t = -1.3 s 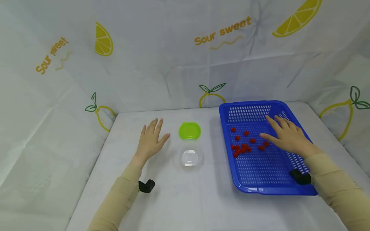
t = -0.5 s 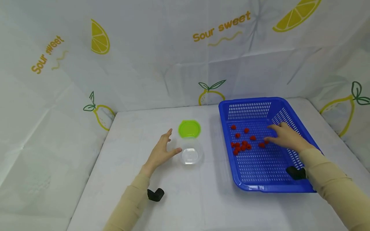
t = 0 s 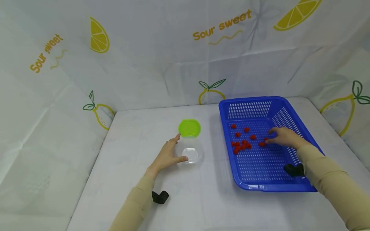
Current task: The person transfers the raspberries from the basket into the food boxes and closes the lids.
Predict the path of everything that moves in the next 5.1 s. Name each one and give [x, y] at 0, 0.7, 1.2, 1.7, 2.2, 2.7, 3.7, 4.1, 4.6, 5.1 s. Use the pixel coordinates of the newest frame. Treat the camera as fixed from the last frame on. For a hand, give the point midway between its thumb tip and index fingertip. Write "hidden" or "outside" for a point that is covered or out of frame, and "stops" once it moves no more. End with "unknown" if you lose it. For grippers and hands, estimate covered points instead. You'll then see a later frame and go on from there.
red raspberry: [266, 141] [266, 140] [266, 139] [265, 138] [260, 136] [244, 131] [193, 131] [187, 139] [188, 144] [188, 143]
right hand: [273, 139] [273, 143] [273, 142] [270, 140] [263, 137] [249, 132] [198, 132] [192, 140] [193, 145] [193, 145]

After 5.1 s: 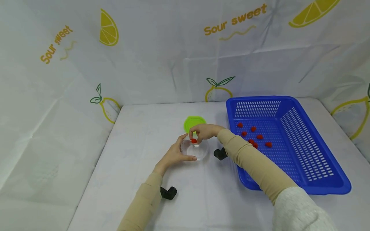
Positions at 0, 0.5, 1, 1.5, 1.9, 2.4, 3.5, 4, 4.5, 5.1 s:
right hand: [199, 142] [198, 142] [199, 141] [198, 141] [201, 136] [218, 122] [255, 129] [258, 136] [256, 139] [255, 140]

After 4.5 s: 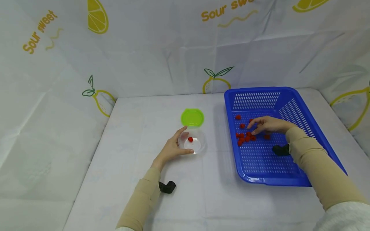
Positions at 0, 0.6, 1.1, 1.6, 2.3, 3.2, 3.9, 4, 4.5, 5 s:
red raspberry: [249, 134] [249, 134] [249, 134] [248, 132] [249, 128] [245, 120] [215, 114] [210, 114] [192, 120] [192, 130]
right hand: [255, 132] [253, 133] [254, 134] [255, 133] [256, 128] [251, 121] [220, 114] [214, 114] [197, 120] [197, 130]

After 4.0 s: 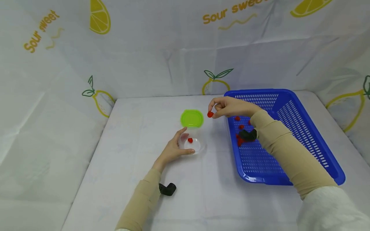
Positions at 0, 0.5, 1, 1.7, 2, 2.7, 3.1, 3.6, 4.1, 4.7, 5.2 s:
red raspberry: [210, 114] [193, 121] [192, 130] [195, 135] [196, 136] [196, 136] [196, 140] stops
right hand: [215, 114] [198, 121] [197, 131] [200, 136] [201, 137] [201, 137] [201, 137] [201, 137] [201, 138] [201, 133] [210, 126]

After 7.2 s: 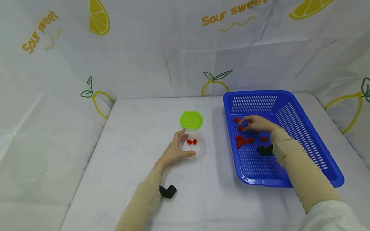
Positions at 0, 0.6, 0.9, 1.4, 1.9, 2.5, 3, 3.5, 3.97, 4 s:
red raspberry: [241, 129] [241, 129] [241, 129] [242, 127] [244, 123] [241, 118] [228, 118] [211, 120] [199, 127] [198, 128]
right hand: [245, 128] [246, 129] [246, 129] [247, 127] [249, 124] [245, 118] [232, 118] [216, 121] [203, 128] [202, 128]

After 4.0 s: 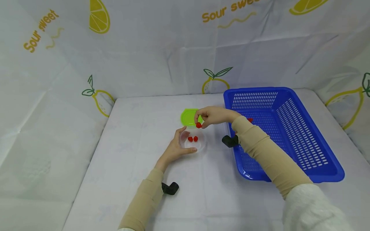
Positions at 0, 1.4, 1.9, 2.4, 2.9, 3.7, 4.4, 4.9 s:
red raspberry: [198, 125] [198, 136] [199, 145] stops
right hand: [203, 125] [203, 137] [203, 137] [203, 137] [203, 137] [208, 126] [244, 117] [258, 117]

